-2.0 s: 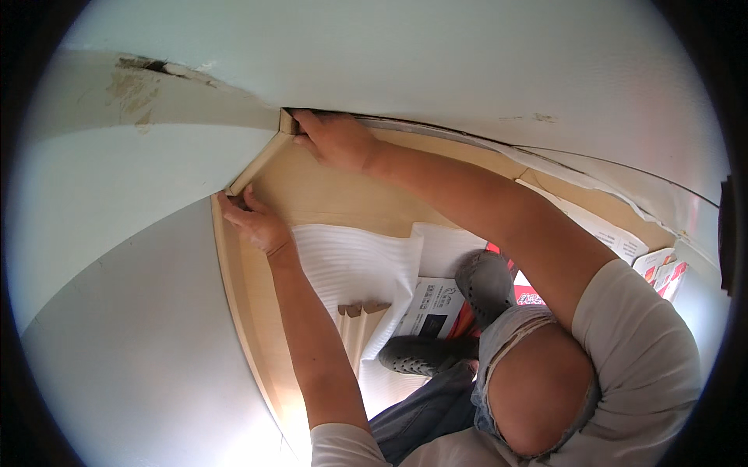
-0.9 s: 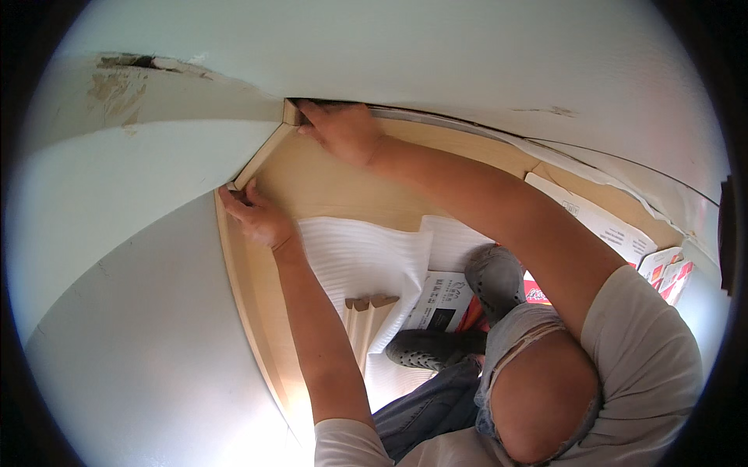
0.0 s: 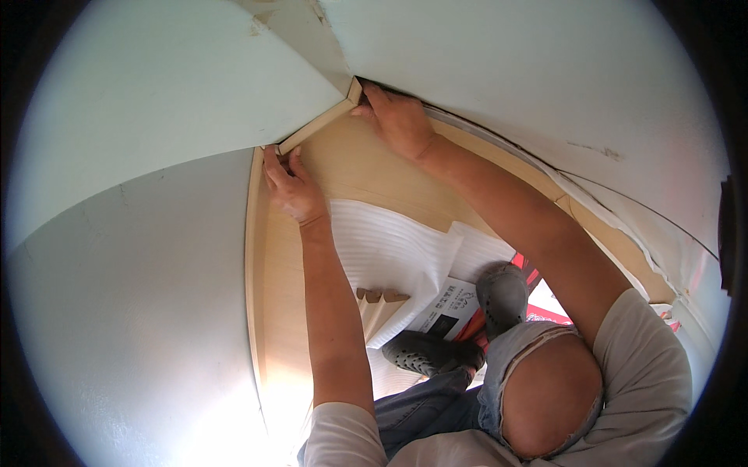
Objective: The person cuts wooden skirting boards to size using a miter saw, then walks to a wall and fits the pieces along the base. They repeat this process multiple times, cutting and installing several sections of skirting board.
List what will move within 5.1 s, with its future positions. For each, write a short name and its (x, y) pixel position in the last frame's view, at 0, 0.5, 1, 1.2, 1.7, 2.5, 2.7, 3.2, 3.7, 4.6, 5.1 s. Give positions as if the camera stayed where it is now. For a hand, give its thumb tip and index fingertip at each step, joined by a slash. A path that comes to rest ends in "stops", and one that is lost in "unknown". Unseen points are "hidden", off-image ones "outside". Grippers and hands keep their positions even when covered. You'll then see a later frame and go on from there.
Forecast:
longer mitered wooden skirting piece: (316, 125) (319, 121) (323, 118) (324, 117) (323, 118) (324, 191) (375, 252) hidden outside outside outside
short mitered wooden skirting piece: (275, 149) (278, 144) (279, 141) (280, 139) (276, 140) outside outside hidden hidden outside outside
left hand: (294, 148)/(267, 143) (294, 144)/(265, 140) (295, 143)/(267, 137) (298, 144)/(273, 137) (303, 158)/(288, 142) (384, 419)/(384, 414) (415, 447)/(412, 446) unknown
right hand: (353, 111)/(362, 82) (356, 108)/(365, 83) (360, 106)/(367, 79) (362, 104)/(367, 78) (354, 100)/(363, 76) (328, 180)/(313, 174) (400, 243)/(384, 226) unknown

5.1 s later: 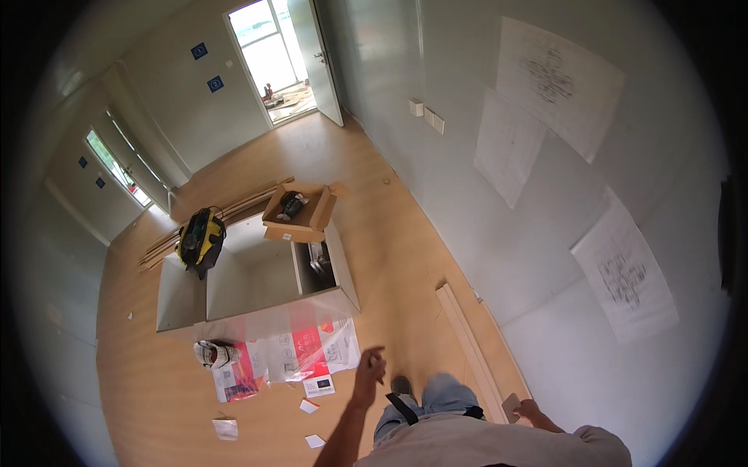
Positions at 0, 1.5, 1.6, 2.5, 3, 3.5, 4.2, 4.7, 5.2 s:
longer mitered wooden skirting piece: (511, 407) (407, 146) (402, 143) (339, 99) (314, 83) (313, 82) (302, 71) (297, 78) (282, 97)
short mitered wooden skirting piece: (376, 370) (321, 111) (320, 118) (275, 104) hidden hidden hidden hidden (262, 104)
left hand: (384, 361)/(384, 352) (319, 109)/(322, 113) (319, 116)/(322, 120) (275, 101)/(275, 105) (274, 96)/(275, 100) (275, 81)/(276, 84) (271, 75)/(272, 77) (257, 85)/(257, 87) (262, 102)/(262, 104)
right hand: (512, 413)/(518, 410) (405, 146)/(411, 148) (402, 143)/(408, 145) (338, 97)/(342, 99) (314, 82)/(317, 84) (312, 81)/(315, 83) (301, 71)/(303, 72) (295, 78)/(298, 79) (283, 96)/(285, 97)

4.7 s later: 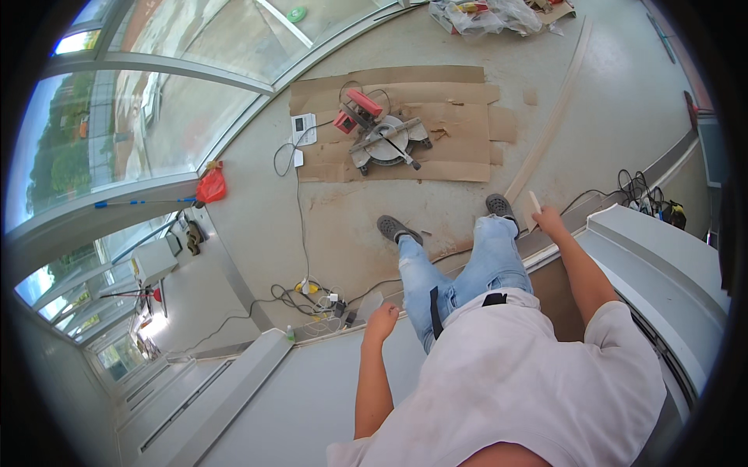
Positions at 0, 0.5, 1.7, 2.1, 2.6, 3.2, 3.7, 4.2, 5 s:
longer mitered wooden skirting piece: (533, 207) (415, 163) (403, 125) (405, 126) (406, 125) (407, 127) (407, 127) (397, 131) (398, 131)
short mitered wooden skirting piece: hidden (361, 218) hidden hidden (407, 198) stops
red and silver miter saw: (378, 132) (378, 132) (378, 129) (382, 129) (386, 132) (387, 130) (390, 127) stops
left hand: (396, 309)/(394, 309) (363, 218)/(363, 218) (428, 158)/(422, 161) (424, 166)/(420, 165) (397, 177)/(394, 172) (392, 177)/(389, 173) (388, 177)/(386, 171) (374, 183)/(369, 180) (401, 96)/(397, 87)
right hand: (531, 212)/(535, 215) (422, 169)/(428, 166) (414, 127)/(416, 120) (414, 126)/(417, 120) (414, 125)/(417, 119) (415, 127)/(418, 120) (416, 129)/(419, 121) (407, 132)/(408, 123) (409, 131)/(407, 123)

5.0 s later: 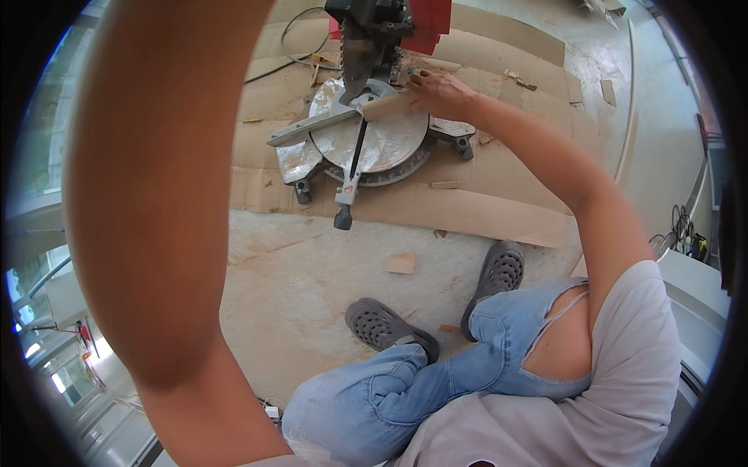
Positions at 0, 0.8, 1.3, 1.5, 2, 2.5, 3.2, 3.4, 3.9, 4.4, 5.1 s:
red and silver miter saw: (372, 91) (375, 101) (376, 105) (381, 104) (380, 106) (383, 116) (387, 121) (378, 117) (376, 119) (392, 154) (359, 124)
left hand: outside (479, 3)/(460, 6) (463, 9)/outside (476, 1)/outside (480, 10)/outside (474, 31)/(454, 5) (472, 35)/(459, 33) (466, 16)/(459, 23) (465, 23)/(460, 33) (412, 88)/(407, 25) (416, 170)/(409, 119)

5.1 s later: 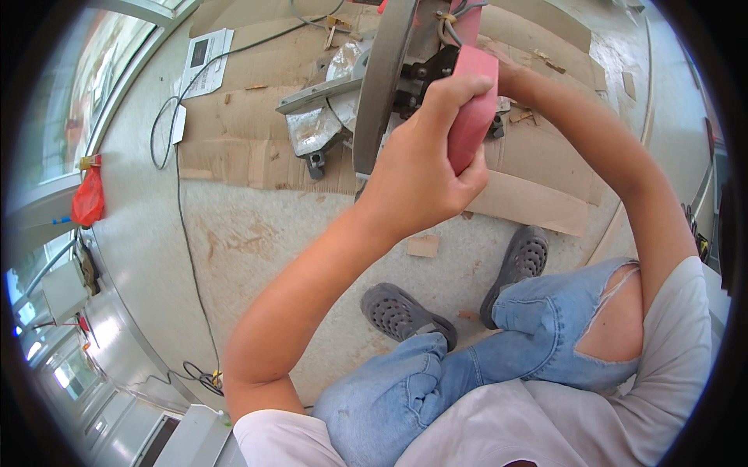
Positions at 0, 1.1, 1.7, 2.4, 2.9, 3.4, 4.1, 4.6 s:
longer mitered wooden skirting piece: hidden (428, 74) (512, 106) hidden hidden hidden hidden hidden
red and silver miter saw: (392, 89) (428, 29) (428, 29) (428, 29) (428, 29) (428, 29) hidden hidden
left hand: (475, 146)/(478, 84) (483, 168)/(526, 158) (414, 262)/(420, 245) unknown
right hand: (451, 71)/(439, 59) (457, 80)/(455, 62) (539, 118)/(539, 97) unknown

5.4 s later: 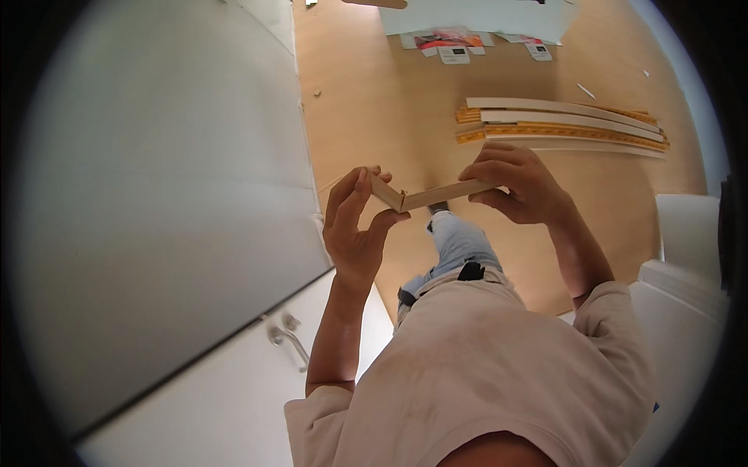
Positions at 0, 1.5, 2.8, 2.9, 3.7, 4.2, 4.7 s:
longer mitered wooden skirting piece: (448, 193) outside outside outside outside outside outside
short mitered wooden skirting piece: (386, 193) outside outside outside outside outside outside
left hand: (402, 209)/(370, 170) outside outside outside outside outside outside
right hand: (473, 199)/(468, 178) outside outside outside outside outside outside

